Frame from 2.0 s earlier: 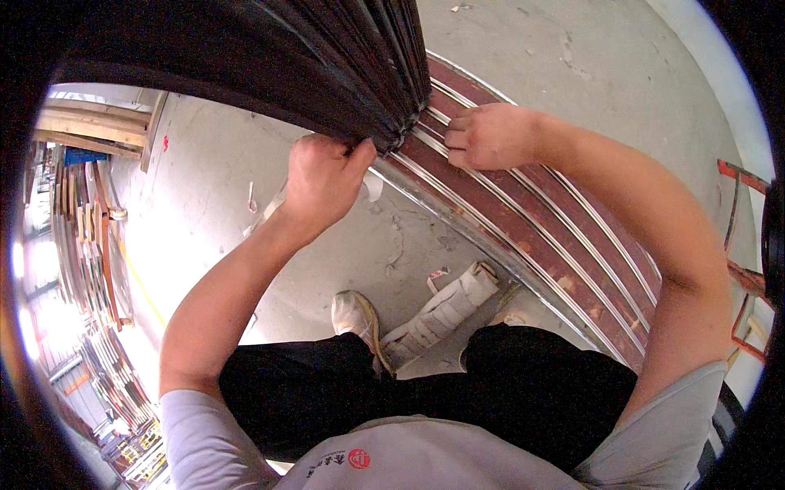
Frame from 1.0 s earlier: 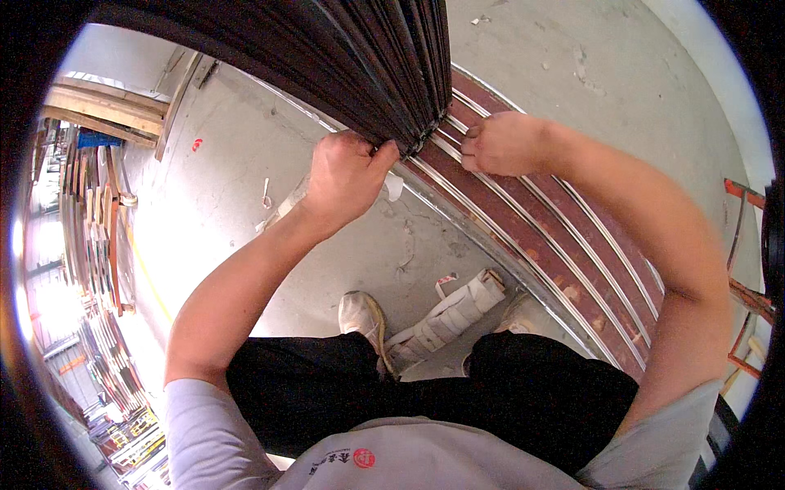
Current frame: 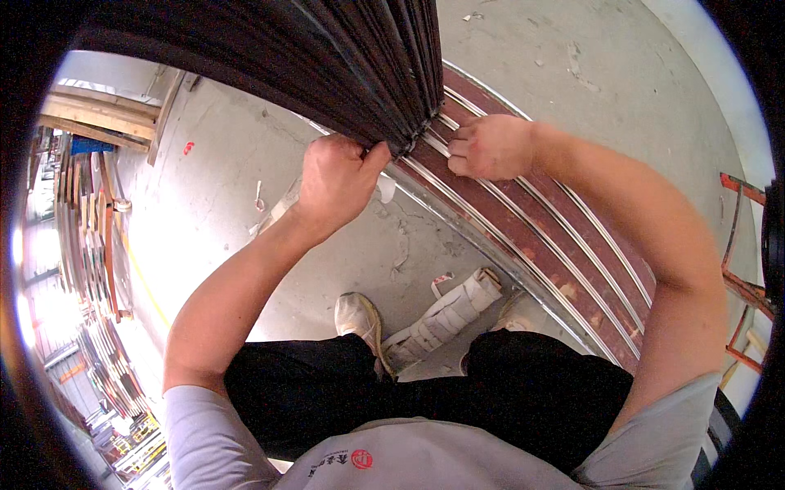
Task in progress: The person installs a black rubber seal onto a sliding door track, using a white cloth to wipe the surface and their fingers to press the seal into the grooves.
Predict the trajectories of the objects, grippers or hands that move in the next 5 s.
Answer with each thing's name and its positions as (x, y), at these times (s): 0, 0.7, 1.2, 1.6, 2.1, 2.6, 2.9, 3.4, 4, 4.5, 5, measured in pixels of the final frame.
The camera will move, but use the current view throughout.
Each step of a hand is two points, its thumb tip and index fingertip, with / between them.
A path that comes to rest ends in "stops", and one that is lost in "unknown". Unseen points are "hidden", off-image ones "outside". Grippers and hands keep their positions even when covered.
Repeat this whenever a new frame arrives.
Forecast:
left hand: (383, 146)/(363, 164) (376, 148)/(373, 150) (382, 146)/(366, 160) (382, 147)/(366, 163) (380, 148)/(367, 157) (375, 147)/(372, 149) (374, 149)/(373, 149) (378, 147)/(365, 158) (379, 149)/(363, 165) (397, 171)/(399, 171) (421, 155)/(415, 166)
right hand: (470, 172)/(467, 161) (471, 165)/(471, 157) (476, 159)/(474, 152) (473, 167)/(469, 159) (468, 160)/(469, 152) (473, 172)/(463, 161) (471, 161)/(461, 153) (463, 156)/(468, 150) (469, 166)/(470, 155) (478, 164)/(469, 157) (493, 155)/(497, 160)

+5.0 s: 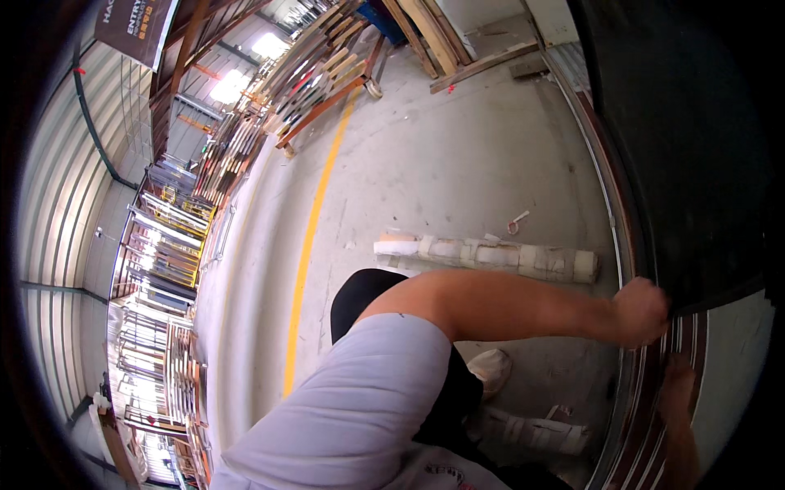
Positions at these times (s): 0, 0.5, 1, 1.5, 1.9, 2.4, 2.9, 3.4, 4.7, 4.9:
thin metal hex key: hidden hidden hidden (660, 348) (662, 344) (665, 339) (666, 333) (662, 331) (672, 330) (671, 331)
left hand: (655, 327)/(644, 329) (663, 324)/(655, 318) (658, 333)/(656, 329) (644, 314)/(633, 309) (645, 312)/(626, 307) (646, 312)/(631, 306) stops
right hand: (670, 362)/(667, 366) (673, 359)/(670, 368) (672, 364)/(673, 370) (662, 351)/(653, 364) (659, 351)/(664, 359) (663, 355)/(668, 362) (664, 362)/(671, 357) (661, 351)/(658, 359) (666, 344)/(656, 357) (665, 345)/(656, 355)

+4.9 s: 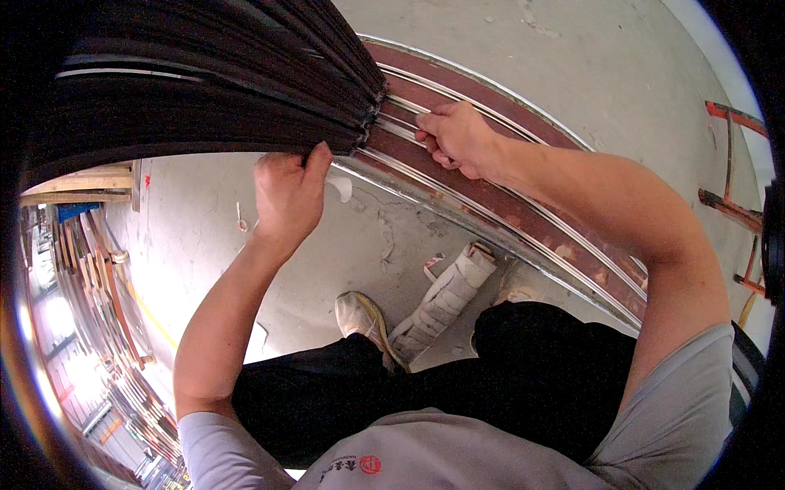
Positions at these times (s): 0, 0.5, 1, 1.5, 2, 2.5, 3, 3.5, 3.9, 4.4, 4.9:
black-framed glass sliding door panel: hidden hidden hidden hidden (738, 327) (738, 327) (738, 327) (738, 327) (738, 327) (738, 327) (760, 301)
curled white strip: (342, 187) (333, 193) (313, 198) (315, 217) (373, 257) (448, 276) (515, 316) (513, 317) (549, 337) (670, 332) (717, 324)
white cloth scrap: hidden hidden hidden hidden (702, 308) (702, 308) (702, 308) (702, 308) (700, 306) (701, 313) (705, 361)
left hand: (323, 144)/(317, 162) (322, 147)/(318, 147) (300, 153)/(296, 131) (307, 162)/(303, 143) (392, 212)/(391, 186) (487, 242)/(458, 230) (554, 285)/(531, 270) (561, 287)/(530, 245) (604, 299)/(548, 309) (585, 347)/(569, 350) (729, 310)/(730, 298)
right hand: (417, 121)/(422, 138) (423, 121)/(436, 130) (369, 1)/outside (327, 38)/(289, 1) (443, 105)/(411, 50) (607, 361)/(622, 326) (735, 219)/(749, 147) (646, 296)/(645, 286) (689, 303)/(695, 296) (683, 308)/(688, 308) (714, 353)/(712, 356)

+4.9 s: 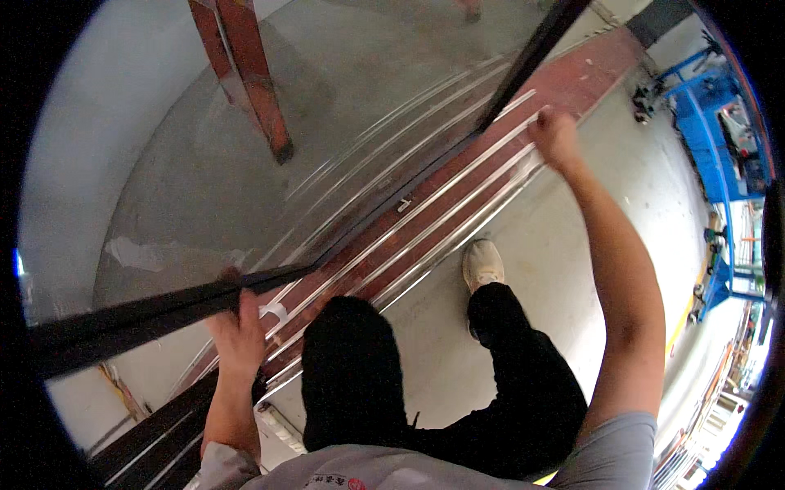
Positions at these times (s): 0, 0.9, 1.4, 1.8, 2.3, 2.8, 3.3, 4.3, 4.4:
black-framed glass sliding door panel: (270, 141) (260, 137) (203, 191) (159, 231) (147, 276) (218, 403) (180, 339) hidden hidden
curled white strip: (273, 311) (267, 366) (250, 364) (299, 343) (379, 305) (281, 316) hidden hidden hidden
white cloth scrap: (534, 151) (455, 160) (372, 234) (336, 258) (331, 257) (352, 277) (270, 318) (275, 312) (276, 311)
left hand: (252, 290)/(245, 281) (234, 360)/(236, 355) (225, 369)/(221, 361) (349, 311)/(337, 310) (337, 296)/(332, 306) (271, 319)/(267, 323) (256, 317)/(265, 326) unknown
right hand: (530, 125)/(539, 125) (439, 130)/(434, 119) (349, 229)/(345, 210) (313, 264)/(300, 259) (304, 261)/(298, 252) (328, 268)/(312, 277) (255, 320)/(258, 320) (266, 313)/(264, 315) (268, 312)/(266, 314)

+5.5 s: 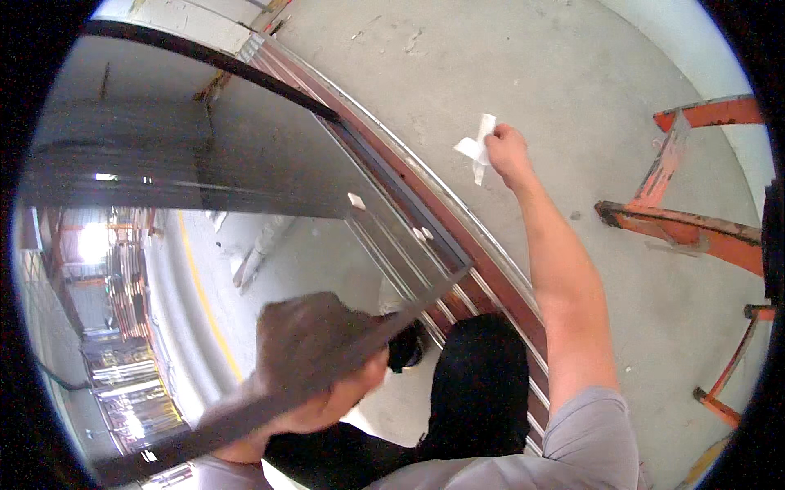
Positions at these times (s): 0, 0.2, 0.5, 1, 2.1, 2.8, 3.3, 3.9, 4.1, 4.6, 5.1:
black-framed glass sliding door panel: (208, 239) (155, 246) (258, 167) (258, 167) (333, 188) (349, 186) (355, 181) (370, 167) (368, 165) (379, 152) (380, 138)
white cloth scrap: (470, 149) (490, 200) (391, 407) hidden hidden hidden hidden hidden hidden hidden hidden
folded white paper wedge: (485, 137) (508, 172) (450, 208) (364, 263) hidden hidden hidden hidden hidden hidden hidden
small metal door fitting: (418, 234) (418, 234) hidden hidden (392, 180) (391, 180) (388, 181) hidden hidden hidden (347, 194)
left hand: (368, 343)/(359, 357) (361, 322)/(361, 316) (383, 316)/(404, 308) (368, 290)/(370, 276) (398, 189)/(387, 188) (396, 185)/(389, 187) (391, 185)/(389, 191) (394, 188)/(391, 193) (389, 185)/(387, 191) (382, 184)/(379, 190) (294, 196)/(284, 194)
right hand: (488, 139)/(489, 139) (510, 181)/(503, 177) (383, 325)/(383, 317) (368, 233)/(371, 242) (424, 240)/(432, 235) (421, 238)/(427, 231) (414, 235)/(423, 228) (419, 243)/(428, 233) (412, 242)/(422, 232) (411, 240)/(417, 229) (409, 234)/(414, 221)

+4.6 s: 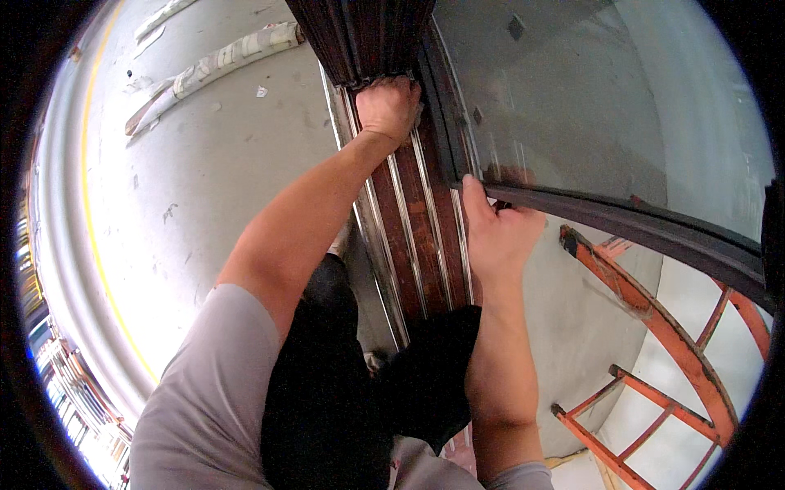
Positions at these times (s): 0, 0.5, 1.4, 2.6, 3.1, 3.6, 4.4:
black-framed glass sliding door panel: (595, 104) (587, 86) (582, 111) stops
thin metal hex key: hidden hidden (380, 162) (377, 140) (376, 143) (379, 147) hidden
small metal door fitting: hidden (410, 75) (411, 103) (415, 116) (414, 114) (415, 112) hidden
left hand: (415, 87)/(403, 90) (337, 31)/(314, 21) (345, 51)/(332, 39) (355, 85)/(345, 73) (345, 101)/(331, 89) (355, 85)/(341, 69) (357, 76)/(337, 62)
right hand: (471, 182)/(484, 174) (472, 174)/(485, 164) (415, 121)/(406, 122) (422, 114)/(420, 114) (421, 112)/(420, 110) (420, 120)/(417, 116) (463, 180)/(471, 178)

